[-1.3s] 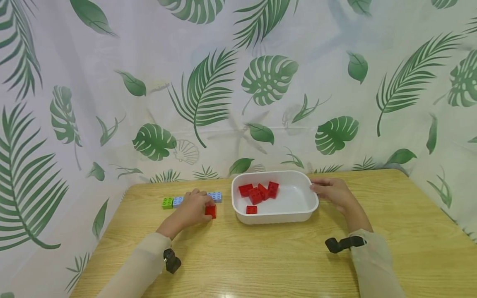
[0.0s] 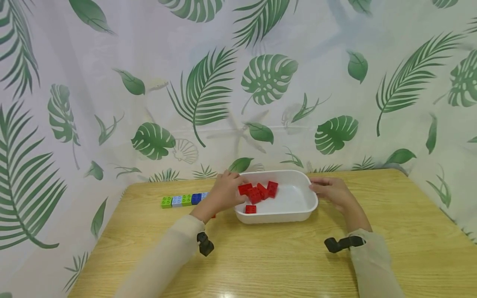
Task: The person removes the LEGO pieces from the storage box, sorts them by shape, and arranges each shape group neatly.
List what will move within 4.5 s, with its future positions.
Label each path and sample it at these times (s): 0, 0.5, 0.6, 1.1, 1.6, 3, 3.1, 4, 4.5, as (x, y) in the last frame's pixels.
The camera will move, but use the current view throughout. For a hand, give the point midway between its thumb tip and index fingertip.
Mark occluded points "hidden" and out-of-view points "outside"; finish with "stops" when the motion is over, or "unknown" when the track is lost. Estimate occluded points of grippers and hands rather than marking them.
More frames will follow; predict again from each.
tall red LEGO brick: (254, 195) (254, 195) (254, 195) (256, 195) (256, 194) (255, 194) (255, 194) (240, 183) (211, 191)
left hand: (254, 187) (261, 190) (261, 190) (261, 191) (262, 190) (261, 192) (261, 191) (249, 181) (223, 188)

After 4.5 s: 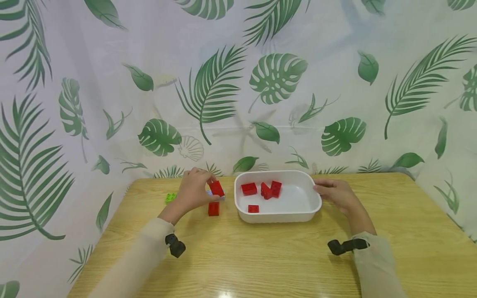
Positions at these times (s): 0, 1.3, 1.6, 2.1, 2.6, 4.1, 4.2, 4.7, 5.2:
tall red LEGO brick: (216, 189) (202, 206) (202, 208) stops
left hand: (228, 186) (213, 204) (213, 204) (214, 204) (215, 204) (243, 183) (249, 182) (272, 184) (273, 185)

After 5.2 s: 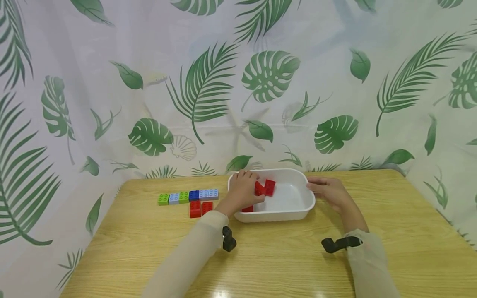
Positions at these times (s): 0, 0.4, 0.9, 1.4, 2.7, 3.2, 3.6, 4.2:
red curved LEGO brick: (259, 189) (260, 189) (260, 192) (260, 191) (231, 183) (184, 197) (179, 212) (185, 213)
left hand: (267, 184) (267, 185) (267, 187) (267, 187) (240, 180) (198, 192) (193, 207) (198, 208)

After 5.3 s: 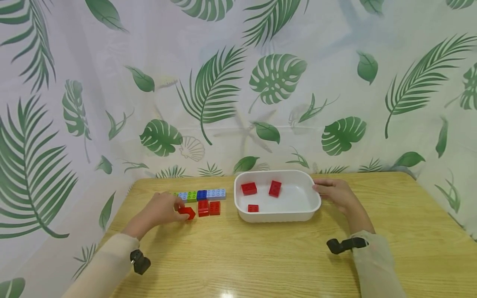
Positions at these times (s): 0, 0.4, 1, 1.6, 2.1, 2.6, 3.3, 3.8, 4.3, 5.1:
left hand: (198, 209) (197, 209) (198, 207) (204, 207) (207, 206) (207, 206) (216, 197) (239, 189) (270, 184) (285, 187)

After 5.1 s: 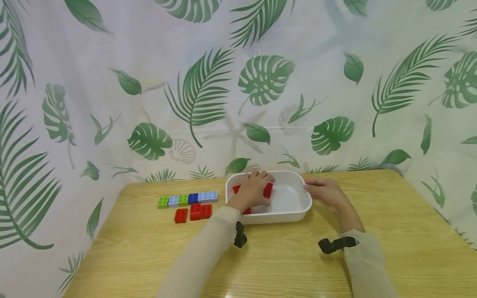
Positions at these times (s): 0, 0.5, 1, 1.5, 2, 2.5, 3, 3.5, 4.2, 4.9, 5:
red sloped LEGO brick: (268, 190) (267, 191) (269, 191) (267, 191) (265, 187) (251, 182) (209, 183) (175, 201) (170, 213) (167, 216) (167, 216)
left hand: (277, 187) (276, 187) (277, 186) (275, 186) (272, 185) (258, 180) (219, 183) (188, 198) (181, 208) (177, 211) (177, 211)

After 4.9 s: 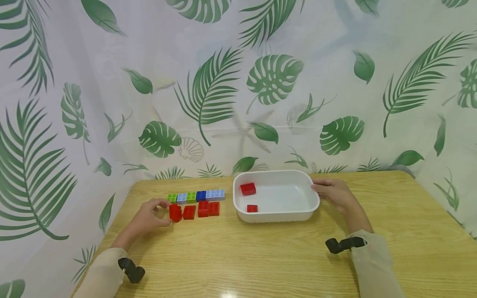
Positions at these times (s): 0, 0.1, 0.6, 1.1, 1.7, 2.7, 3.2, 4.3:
left hand: (185, 208) (185, 208) (188, 210) (191, 209) (191, 204) (245, 186) (260, 200) (261, 199)

